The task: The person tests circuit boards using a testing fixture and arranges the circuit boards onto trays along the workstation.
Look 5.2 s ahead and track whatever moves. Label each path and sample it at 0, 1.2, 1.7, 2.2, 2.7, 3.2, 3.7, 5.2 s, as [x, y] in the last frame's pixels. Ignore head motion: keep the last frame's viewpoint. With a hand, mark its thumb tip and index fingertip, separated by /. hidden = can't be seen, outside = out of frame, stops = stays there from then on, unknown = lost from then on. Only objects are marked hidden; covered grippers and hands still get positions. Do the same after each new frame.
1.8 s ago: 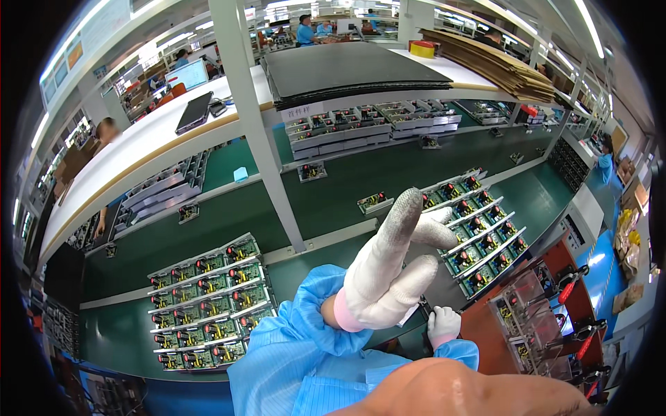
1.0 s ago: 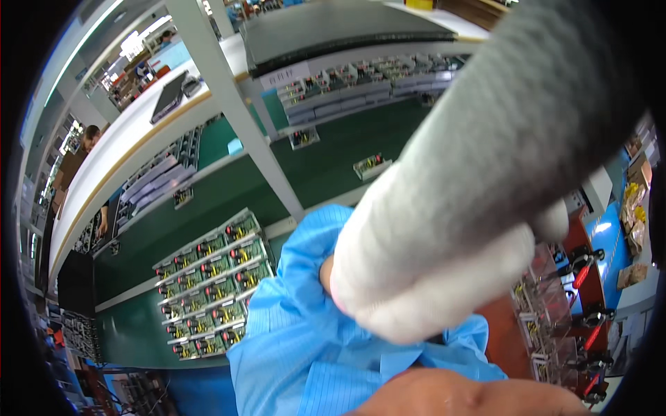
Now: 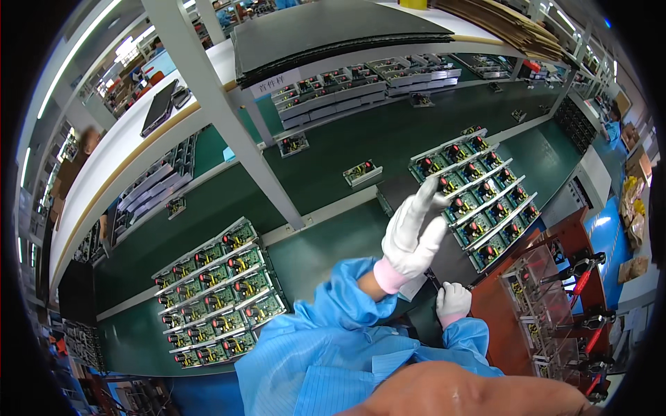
green circuit board with metal side rails: [362, 173] [362, 173] [362, 173] [362, 173] [355, 158] [351, 161] [349, 181] [358, 224]

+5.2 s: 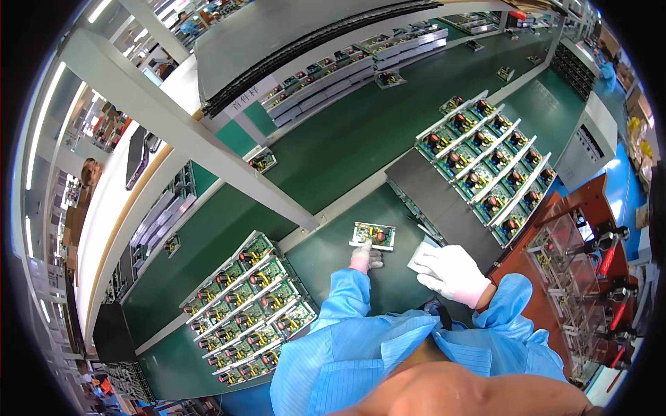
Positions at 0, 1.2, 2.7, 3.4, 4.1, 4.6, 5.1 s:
green circuit board with metal side rails: [374, 236] [372, 234] [373, 234] [370, 232] [436, 227] [479, 252] [476, 251]
left hand: [368, 238]/[375, 248] [364, 234]/[370, 242] [365, 233]/[372, 242] [366, 233]/[370, 238] [417, 219]/[414, 222] [472, 238]/[455, 236] [472, 237]/[458, 234]

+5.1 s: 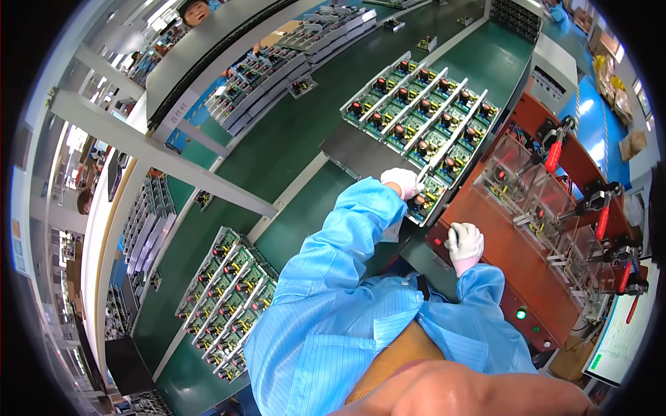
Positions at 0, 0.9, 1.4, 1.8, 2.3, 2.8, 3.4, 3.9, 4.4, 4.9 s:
red-handled toggle clamp lever: [624, 279] [624, 279] [624, 279] [624, 279] [624, 279] [624, 279] [624, 279] [624, 279] [637, 270] [642, 207]
left hand: [420, 188]/[407, 189] [392, 185]/[384, 177] [347, 238]/[330, 227] [344, 239]/[329, 228] [396, 215]/[383, 196] [483, 285]/[497, 253] [482, 283]/[495, 253] [483, 281]/[497, 251] [495, 294]/[500, 265] [546, 288]/[559, 271]
right hand: [452, 232]/[454, 226] [453, 231]/[456, 223] [454, 232]/[457, 225] [452, 231]/[455, 225] [464, 266]/[467, 258] [533, 325]/[553, 311] [527, 323]/[548, 311] [584, 308]/[599, 297] [635, 266]/[640, 251] [646, 202]/[644, 197]

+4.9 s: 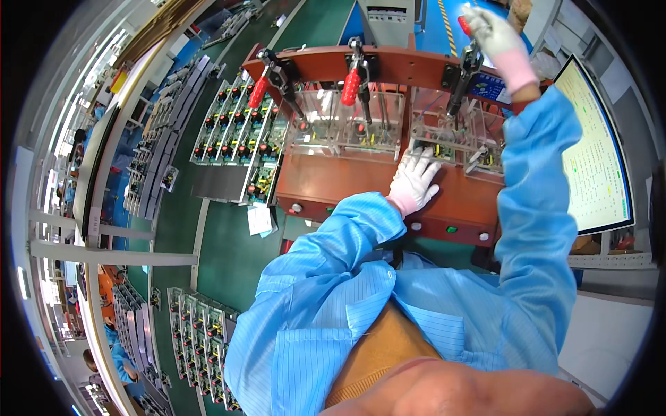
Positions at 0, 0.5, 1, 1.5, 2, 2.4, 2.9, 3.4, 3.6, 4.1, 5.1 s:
green circuit board with metal side rails: [434, 146] [442, 149] [413, 199] [242, 312] [233, 323] [234, 328] [229, 325] [229, 328] [230, 326] [233, 319] [233, 319]
red-handled toggle clamp lever: [466, 25] [460, 31] [482, 27] [491, 17] [493, 15] [493, 15] [493, 15] [493, 16] [494, 13] [509, 19] [537, 36]
left hand: [437, 185]/[438, 161] [439, 145]/[436, 134] [401, 199]/[398, 195] [243, 317]/[239, 315] [233, 321]/[219, 327] [232, 299]/[220, 305] [230, 304]/[224, 308] [227, 303]/[218, 309] [229, 303]/[220, 309] [196, 302]/[187, 308] [173, 282]/[171, 284]
right hand: [468, 16]/[471, 16] [464, 38]/[457, 22] [479, 30]/[472, 17] [499, 16]/[495, 13] [501, 14]/[496, 12] unknown

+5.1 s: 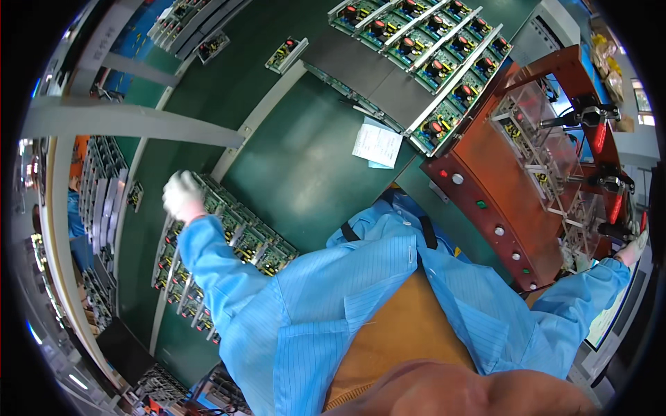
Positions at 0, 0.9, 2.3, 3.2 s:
green circuit board with metal side rails: [285, 54] [273, 59] [307, 148] [293, 148]
red-handled toggle clamp lever: [643, 226] [635, 241] [639, 221] hidden
left hand: [189, 173]/[183, 173] [271, 60]/[269, 58] [299, 144]/[292, 138] [282, 150]/[272, 147]
right hand: [642, 234]/[642, 223] [628, 271]/[631, 263] [639, 234]/[640, 222] [644, 227]/[645, 219]

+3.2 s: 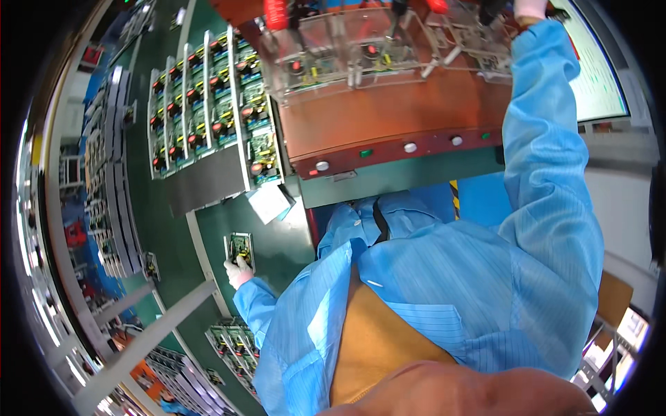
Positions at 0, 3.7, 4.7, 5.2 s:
green circuit board with metal side rails: [240, 251] [462, 60] stops
left hand: [238, 257]/[233, 261] [452, 89]/[443, 68] [448, 89]/[439, 68] [447, 94]/[437, 74]

